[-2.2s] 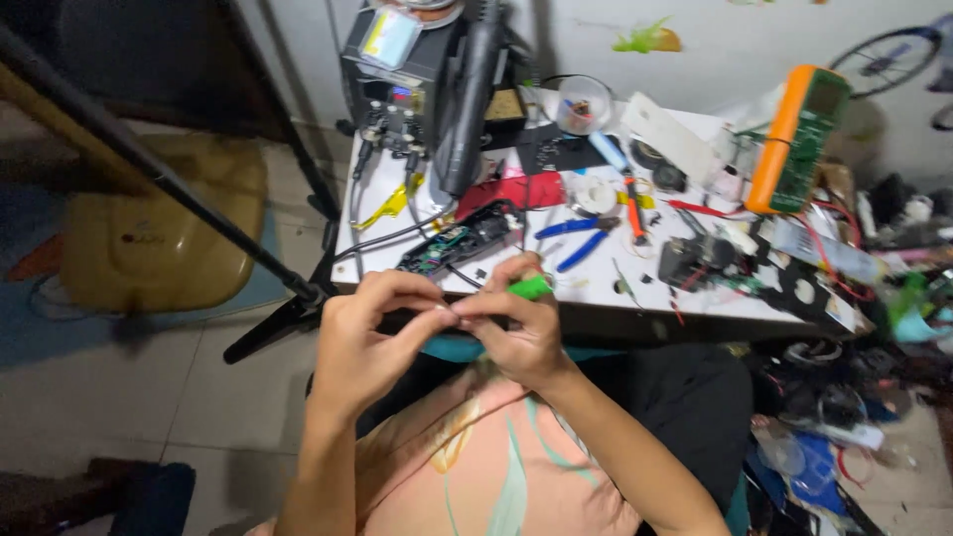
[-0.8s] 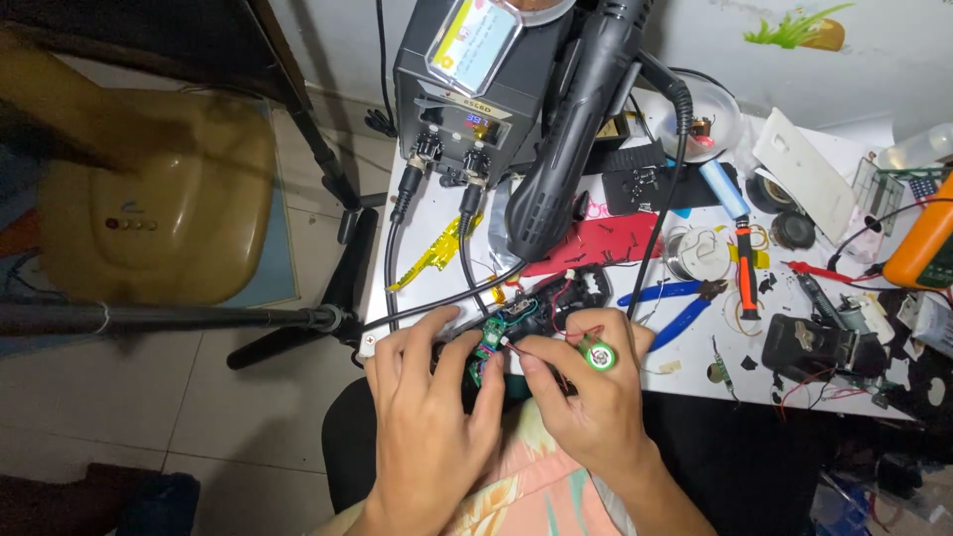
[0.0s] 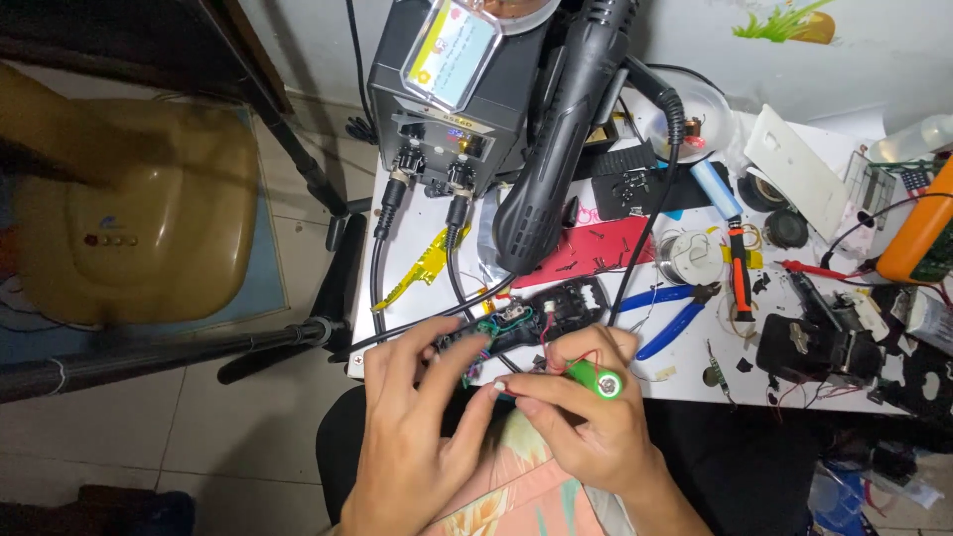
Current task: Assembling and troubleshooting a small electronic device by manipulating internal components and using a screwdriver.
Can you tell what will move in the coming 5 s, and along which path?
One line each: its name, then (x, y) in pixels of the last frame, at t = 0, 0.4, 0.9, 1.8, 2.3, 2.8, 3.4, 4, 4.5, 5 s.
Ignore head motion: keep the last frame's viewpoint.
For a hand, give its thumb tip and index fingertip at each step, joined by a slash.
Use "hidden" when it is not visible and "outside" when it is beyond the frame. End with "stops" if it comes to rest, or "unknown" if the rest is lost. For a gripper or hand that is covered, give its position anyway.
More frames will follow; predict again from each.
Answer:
green cylindrical battery: (596, 378) (603, 376) (615, 410) (637, 351) (663, 402) (626, 368) (604, 420) (568, 411) stops
open black device housing with circuit board: (524, 317) (523, 325) (523, 325) (523, 325) (523, 325) (528, 323) (527, 334) (520, 344) stops
left hand: (489, 382)/(486, 344) (490, 400)/(491, 402) (486, 392)/(491, 392) (595, 439)/(577, 417) (620, 475)/(613, 457) (498, 379)/(463, 350) (492, 384)/(471, 362) (486, 396)/(475, 373) (489, 401)/(471, 377) (490, 405)/(472, 381)
right hand: (518, 389)/(505, 379) (519, 401)/(507, 373) (512, 394)/(512, 383) (624, 417)/(610, 414) (649, 474)/(637, 469) (549, 386)/(540, 368) (549, 434)/(529, 431) (529, 402)/(505, 412) (506, 397)/(503, 388) (510, 395)/(508, 390)

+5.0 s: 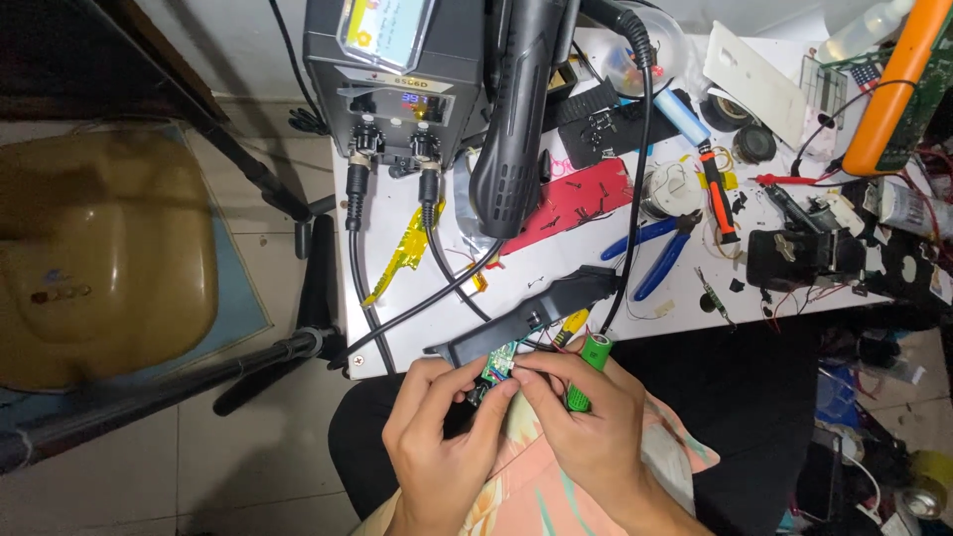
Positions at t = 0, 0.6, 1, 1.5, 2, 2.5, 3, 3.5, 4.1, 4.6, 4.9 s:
green cylindrical battery: (587, 372) (590, 365) (592, 365) (588, 359) (603, 341) (615, 351) (632, 344) (630, 340) (622, 347) stops
left hand: (507, 379)/(484, 359) (503, 381)/(486, 357) (501, 379)/(489, 355) (502, 377)/(491, 356) (496, 373)/(478, 350) (540, 409)/(558, 391) (569, 385)/(573, 374) (586, 397)/(592, 386) (589, 389)/(589, 387) (590, 393)/(593, 394) (592, 395)/(592, 398)
right hand: (524, 365)/(522, 360) (521, 363)/(523, 362) (524, 368)/(526, 354) (528, 355)/(527, 350) (566, 356)/(534, 333) (610, 364)/(563, 301) (623, 357)/(588, 278) (616, 358)/(603, 272) (610, 369)/(604, 286) (610, 371)/(602, 288) (617, 381)/(602, 287)

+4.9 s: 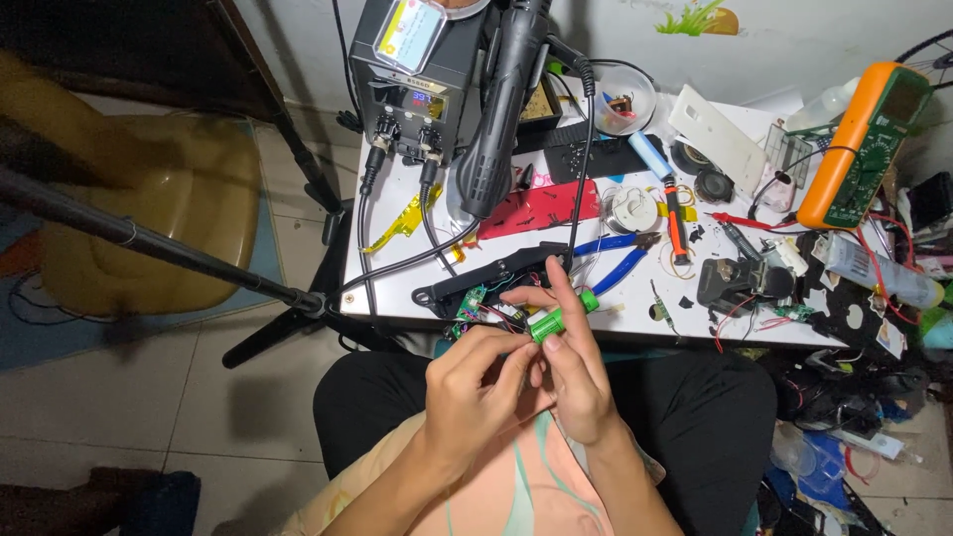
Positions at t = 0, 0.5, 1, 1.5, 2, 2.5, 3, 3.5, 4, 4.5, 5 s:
green cylindrical battery: (561, 316) (559, 316) (553, 320) (553, 319) (554, 319) (553, 319) (553, 317) (553, 316) (567, 328) (569, 315) (528, 310)
left hand: (527, 342)/(528, 345) (520, 343)/(523, 345) (524, 350)/(529, 343) (522, 352)/(528, 344) (523, 353)/(529, 345) (525, 353)/(528, 345) (526, 353)/(528, 347) (525, 351)/(528, 345) (516, 351)/(527, 331) (508, 338)/(513, 334) (504, 331)/(516, 332)
right hand: (550, 336)/(553, 264) (528, 347)/(540, 265) (545, 335)/(531, 273) (560, 326)/(534, 271) (561, 327)/(535, 270) (559, 325)/(534, 271) (561, 325)/(534, 271) (561, 323)/(532, 272) (551, 330)/(582, 277) (535, 310)/(578, 288) (537, 319)/(514, 288)

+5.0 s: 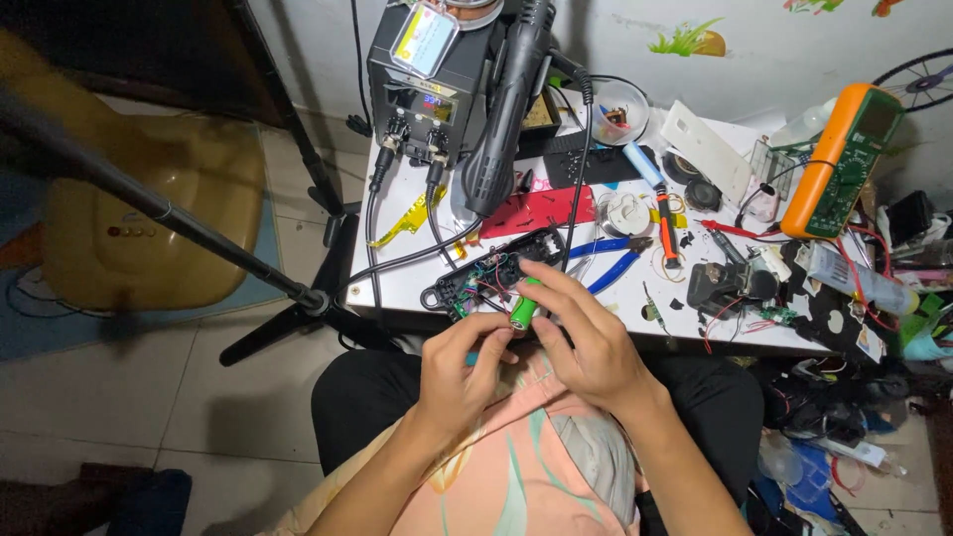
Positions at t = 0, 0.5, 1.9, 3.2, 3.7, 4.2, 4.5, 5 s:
green cylindrical battery: (527, 304) (530, 302) (536, 314) (528, 317) (525, 322) (523, 326) (524, 328) (530, 317)
left hand: (503, 327)/(515, 328) (509, 329)/(516, 330) (513, 338)/(511, 334) (509, 340)/(501, 337) (516, 348)/(503, 344) (514, 350)/(502, 343) (516, 351)/(506, 341) (504, 321)/(474, 246)
right hand: (536, 313)/(515, 284) (529, 311)/(520, 284) (541, 327)/(537, 304) (517, 342)/(525, 308) (516, 340)/(520, 308) (519, 344)/(515, 310) (520, 344)/(518, 312) (527, 333)/(524, 301)

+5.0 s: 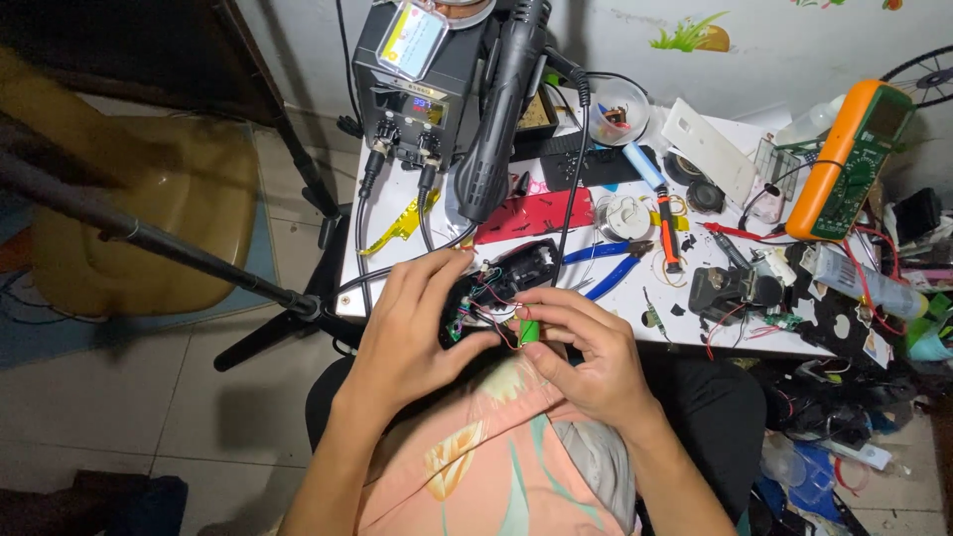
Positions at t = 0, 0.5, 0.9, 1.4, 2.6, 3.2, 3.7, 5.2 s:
green cylindrical battery: (529, 329) (528, 322) (527, 322) (528, 316) (618, 429) (636, 437) (640, 434) (611, 385)
open black device housing with circuit board: (493, 283) (495, 281) (496, 281) (497, 281) (546, 362) (533, 383) (535, 382) (528, 333)
left hand: (502, 333)/(470, 256) (481, 316)/(485, 260) (482, 314)/(480, 266) (480, 311)/(481, 260) (532, 436)/(511, 352) (536, 456)/(505, 377) (538, 453)/(500, 383) (490, 387)/(497, 328)
right hand: (525, 346)/(523, 312) (523, 346)/(522, 311) (521, 344)/(522, 313) (519, 343)/(523, 311) (625, 485)/(605, 431) (643, 498)/(631, 431) (659, 494)/(636, 434) (631, 417)/(619, 400)

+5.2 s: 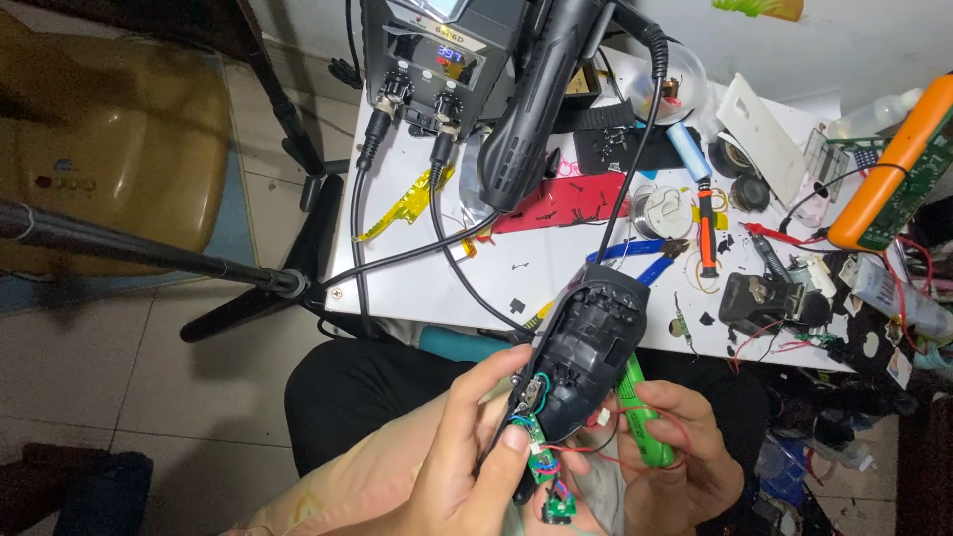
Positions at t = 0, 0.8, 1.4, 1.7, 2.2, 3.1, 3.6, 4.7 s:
green cylindrical battery: (642, 412) (638, 418) (635, 414) (636, 414) (631, 415) (630, 401) (635, 402) outside
open black device housing with circuit board: (573, 372) (571, 387) (571, 380) (571, 380) (567, 368) (564, 358) (569, 361) (564, 416)
left hand: (520, 432)/(526, 352) (517, 450)/(532, 381) (519, 438)/(528, 368) (517, 439)/(524, 367) (521, 431)/(521, 352) (523, 417)/(522, 339) (533, 415)/(540, 337) (527, 432)/(541, 379)
right hand: (666, 456)/(647, 427) (663, 467)/(645, 435) (658, 461)/(639, 429) (656, 460)/(641, 430) (651, 466)/(638, 427) (648, 449)/(626, 417) (644, 453)/(629, 413) outside

